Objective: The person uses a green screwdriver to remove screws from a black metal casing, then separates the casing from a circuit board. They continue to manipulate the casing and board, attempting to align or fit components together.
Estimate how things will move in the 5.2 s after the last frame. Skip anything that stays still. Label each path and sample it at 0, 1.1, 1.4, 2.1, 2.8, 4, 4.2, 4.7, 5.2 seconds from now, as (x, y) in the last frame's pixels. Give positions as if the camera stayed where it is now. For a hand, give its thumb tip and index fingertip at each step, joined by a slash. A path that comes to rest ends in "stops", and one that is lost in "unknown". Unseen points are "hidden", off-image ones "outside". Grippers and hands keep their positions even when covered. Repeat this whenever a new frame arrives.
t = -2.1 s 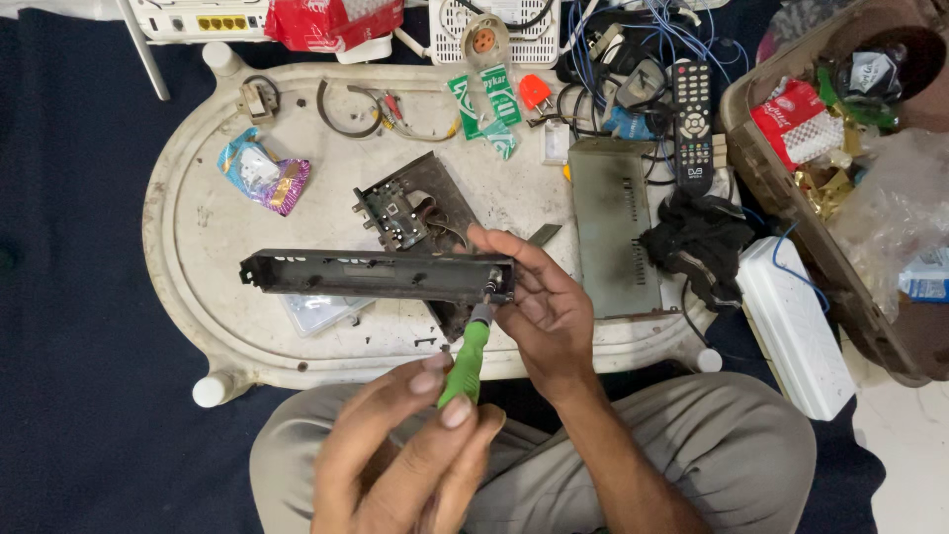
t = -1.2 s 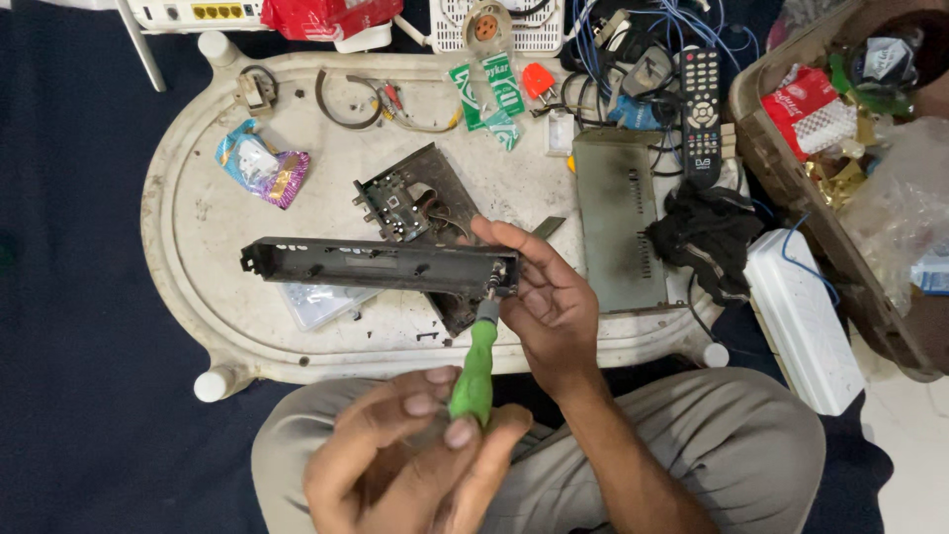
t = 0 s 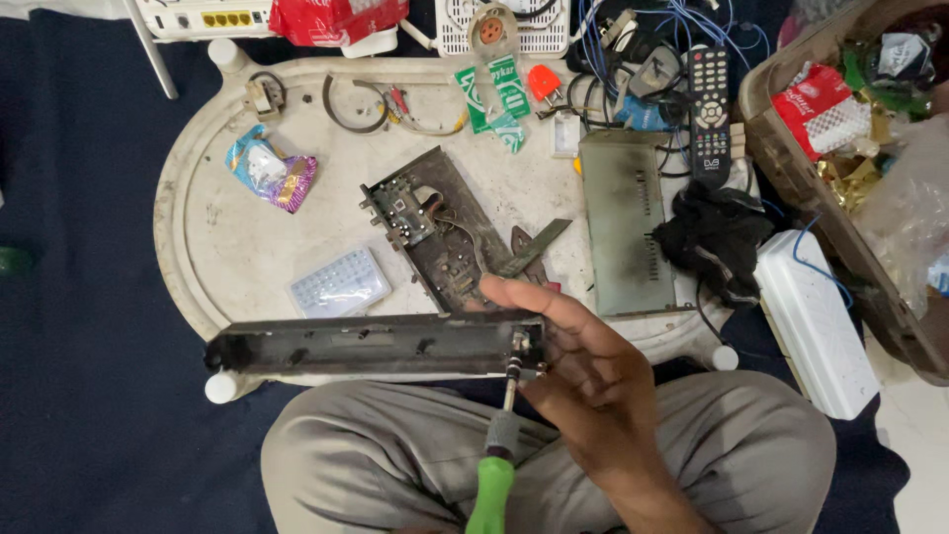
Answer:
green screwdriver: (494, 478) (464, 389) (491, 369) (495, 388) (505, 412) (522, 405) (523, 408) (520, 406) (519, 391)
long black casing panel: (377, 346) (401, 309) (403, 310) (395, 322) (394, 297) (399, 269) (396, 270) (396, 272) (389, 278)
left hand: (445, 496)/(452, 487) (496, 431)/(431, 431) (511, 408)/(465, 405) (506, 403)/(460, 390) (558, 453)/(501, 469) (566, 495)/(541, 499) (555, 496)/(513, 468) (579, 473)/(541, 474) (572, 467)/(544, 467)
right hand: (516, 378)/(518, 290) (519, 336)/(522, 259) (527, 336)/(524, 259) (524, 347)/(518, 268) (530, 327)/(536, 250) (528, 309)/(550, 238) (535, 309)/(552, 238) (520, 315)/(540, 242) (488, 346)/(535, 246)

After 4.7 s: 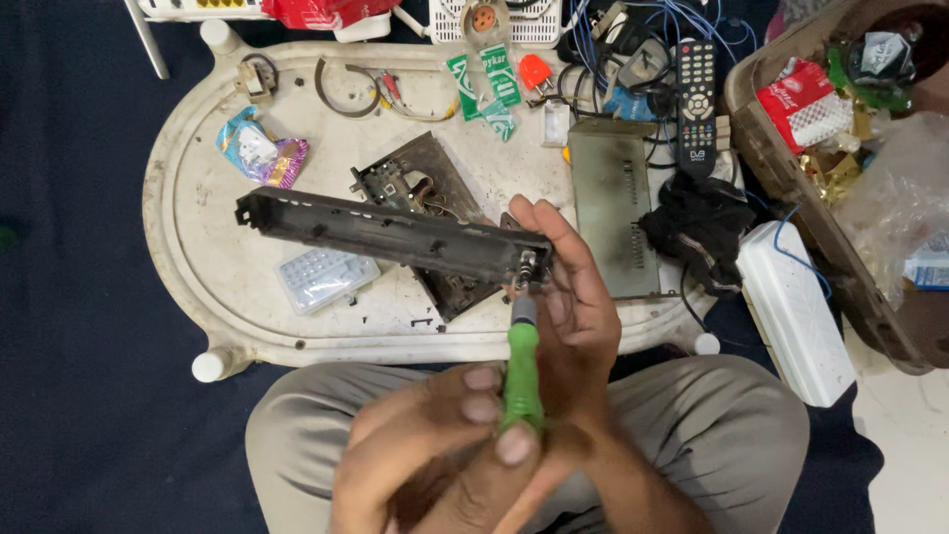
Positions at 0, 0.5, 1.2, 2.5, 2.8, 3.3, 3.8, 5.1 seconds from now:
green screwdriver: (522, 360) (521, 347) (514, 341) (493, 343) (496, 344) (467, 347) (436, 353) (397, 357)
long black casing panel: (394, 237) (388, 243) (398, 236) (386, 245) (386, 241) (383, 243) (391, 242) (373, 231)
left hand: (579, 429)/(544, 421) (572, 425)/(547, 417) (550, 427)/(516, 403) (516, 380)/(471, 371) (510, 410)/(508, 380) (503, 413)/(461, 393) (461, 385)/(378, 380) (420, 385)/(311, 373)
right hand: (519, 282)/(540, 212) (487, 313)/(536, 215) (488, 326)/(540, 217) (528, 287)/(530, 210) (534, 283)/(536, 210) (510, 289)/(526, 209) (509, 284)/(515, 214) (516, 318)/(537, 238)

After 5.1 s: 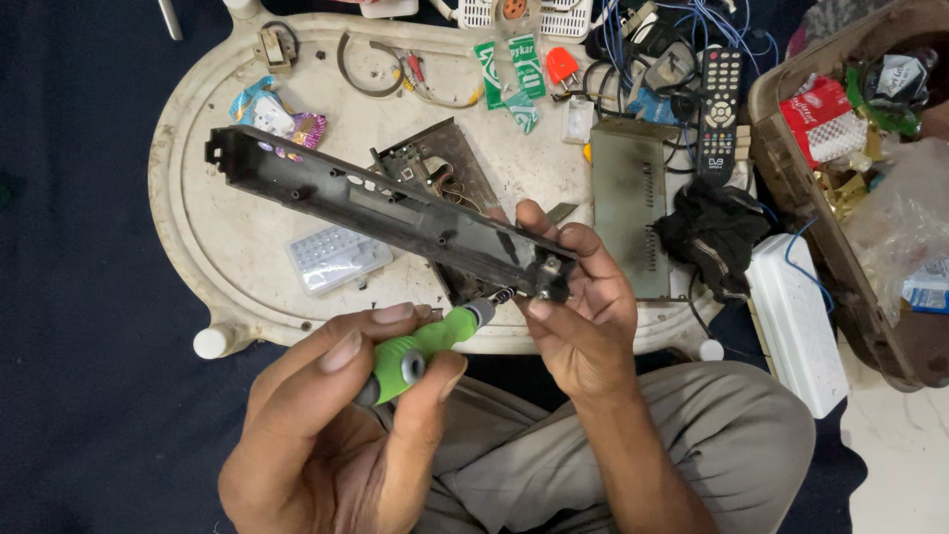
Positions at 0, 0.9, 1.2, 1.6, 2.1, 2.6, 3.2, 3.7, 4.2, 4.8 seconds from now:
green screwdriver: (430, 340) (433, 304) (427, 273) (426, 272) (412, 281) (415, 286) (438, 283) (426, 269) (430, 261) (445, 247)
long black casing panel: (393, 212) (370, 266) (381, 233) (386, 213) (399, 188) (395, 189) (428, 182) (428, 187) stops
left hand: (447, 370)/(347, 349) (441, 335)/(342, 299) (417, 289)/(329, 254) (412, 286)/(323, 254) (396, 293)/(302, 272) (405, 301)/(310, 276) (445, 303)/(352, 260) (434, 278)/(373, 228) (400, 255)/(373, 220) (418, 257)/(400, 207)
right hand: (531, 311)/(559, 232) (566, 299)/(552, 222) (564, 296)/(554, 221) (555, 283)/(549, 212) (563, 286)/(566, 216) (562, 286)/(566, 210) (546, 257)/(549, 202) (541, 251)/(541, 203) (542, 243)/(552, 203) (535, 245)/(551, 196)

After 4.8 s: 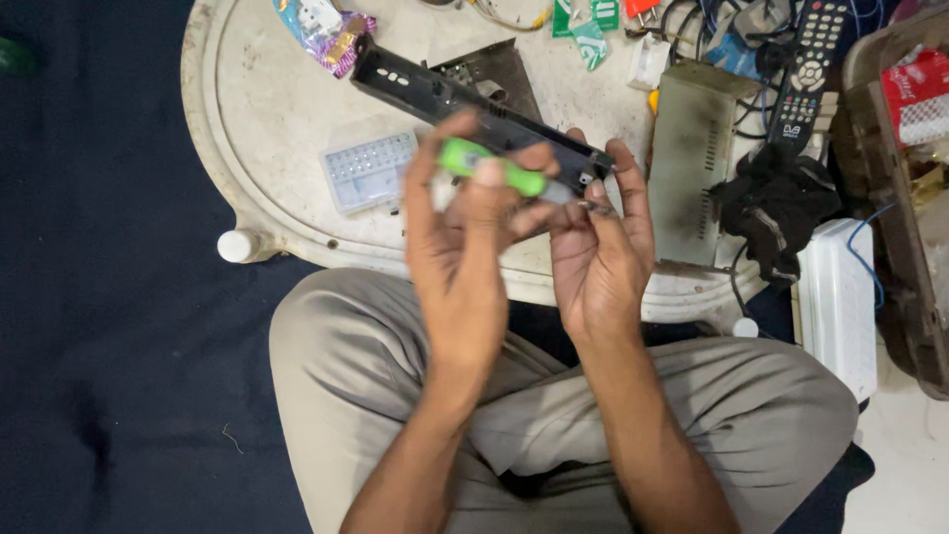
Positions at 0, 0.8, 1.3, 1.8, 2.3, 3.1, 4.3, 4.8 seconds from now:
green screwdriver: (512, 174) (402, 150) (415, 173) (468, 180) (467, 179) (373, 198) (381, 241) (391, 184)
long black casing panel: (480, 119) (472, 144) (478, 145) (490, 145) (498, 145) (456, 118) (453, 105) (456, 107)
left hand: (483, 179)/(467, 122) (424, 153)/(427, 147) (448, 210)/(434, 184) (469, 243)/(457, 188) (466, 236)/(452, 186) (531, 216)/(470, 201) (540, 208)/(486, 204) (536, 211)/(484, 187)
right hand: (593, 192)/(618, 141) (582, 193)/(597, 145) (578, 192)/(596, 144) (585, 191)/(608, 145) (589, 190)/(611, 144) (600, 195)/(623, 130) (594, 194)/(616, 128) (586, 196)/(612, 125)

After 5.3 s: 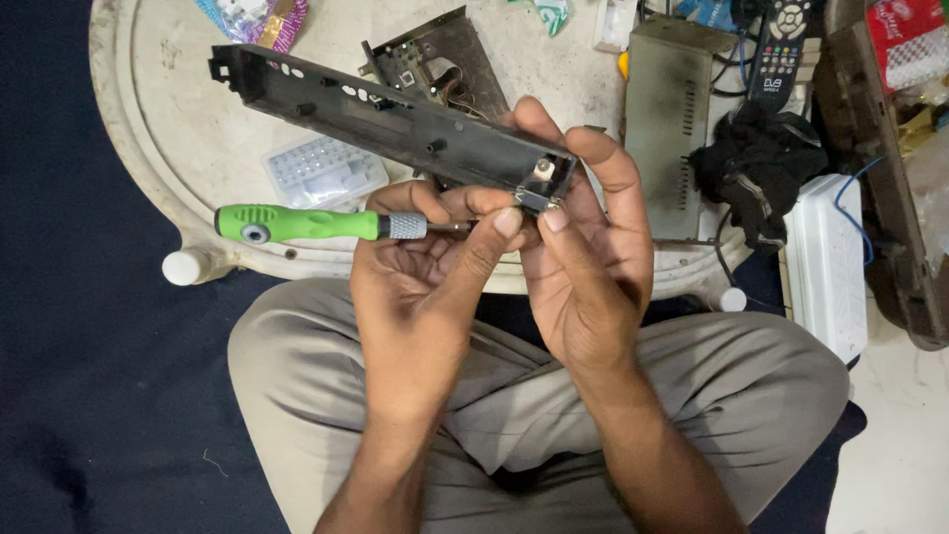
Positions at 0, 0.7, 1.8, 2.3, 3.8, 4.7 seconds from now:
green screwdriver: (338, 225) (362, 243) (353, 249) (323, 252) (421, 278) (402, 279)
long black casing panel: (394, 126) (396, 108) (357, 115) (356, 106) (371, 108) (376, 112)
left hand: (502, 226)/(448, 207) (509, 228)/(466, 223) (515, 237)/(457, 219) (476, 263)/(450, 225) (505, 245)/(493, 219) (532, 241)/(429, 148)
right hand: (553, 217)/(572, 142) (550, 221)/(571, 157) (547, 234)/(562, 164) (561, 229)/(564, 158) (550, 230)/(557, 162) (538, 220)/(552, 156)

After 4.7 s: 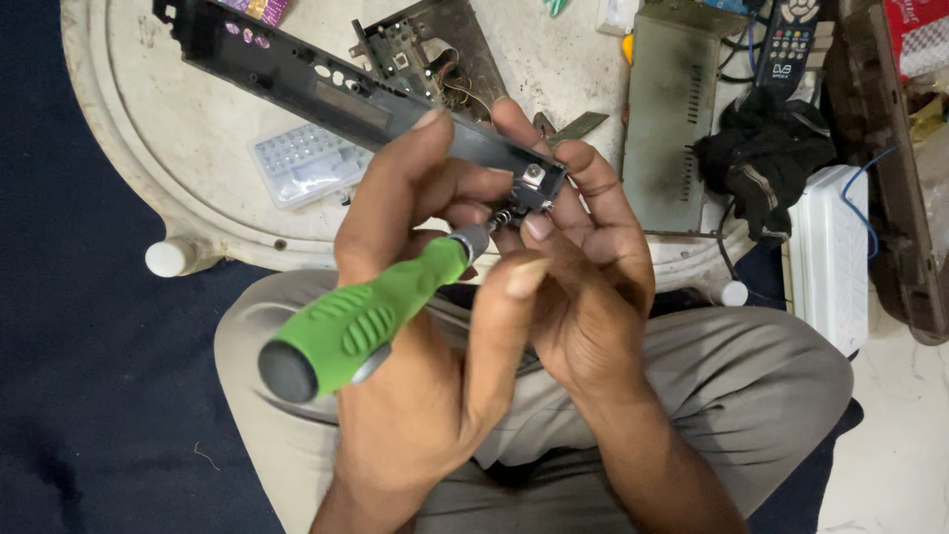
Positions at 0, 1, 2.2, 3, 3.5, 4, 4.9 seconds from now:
green screwdriver: (390, 297) (461, 263) (528, 250) (575, 267) (588, 290) (551, 257) (533, 282)
long black casing panel: (363, 104) (361, 104) (374, 107) (366, 119) (381, 121) (392, 118) (391, 129)
left hand: (533, 254)/(420, 152) (556, 262)/(489, 164) (615, 302)/(550, 260) (630, 317)/(604, 285) (626, 367)/(601, 320) (579, 314)/(548, 279) (634, 336)/(523, 328)
right hand: (539, 223)/(555, 153) (546, 219)/(561, 141) (555, 218)/(564, 143) (609, 215)/(551, 144) (583, 215)/(563, 150) (567, 225)/(564, 151) (554, 224)/(563, 150)

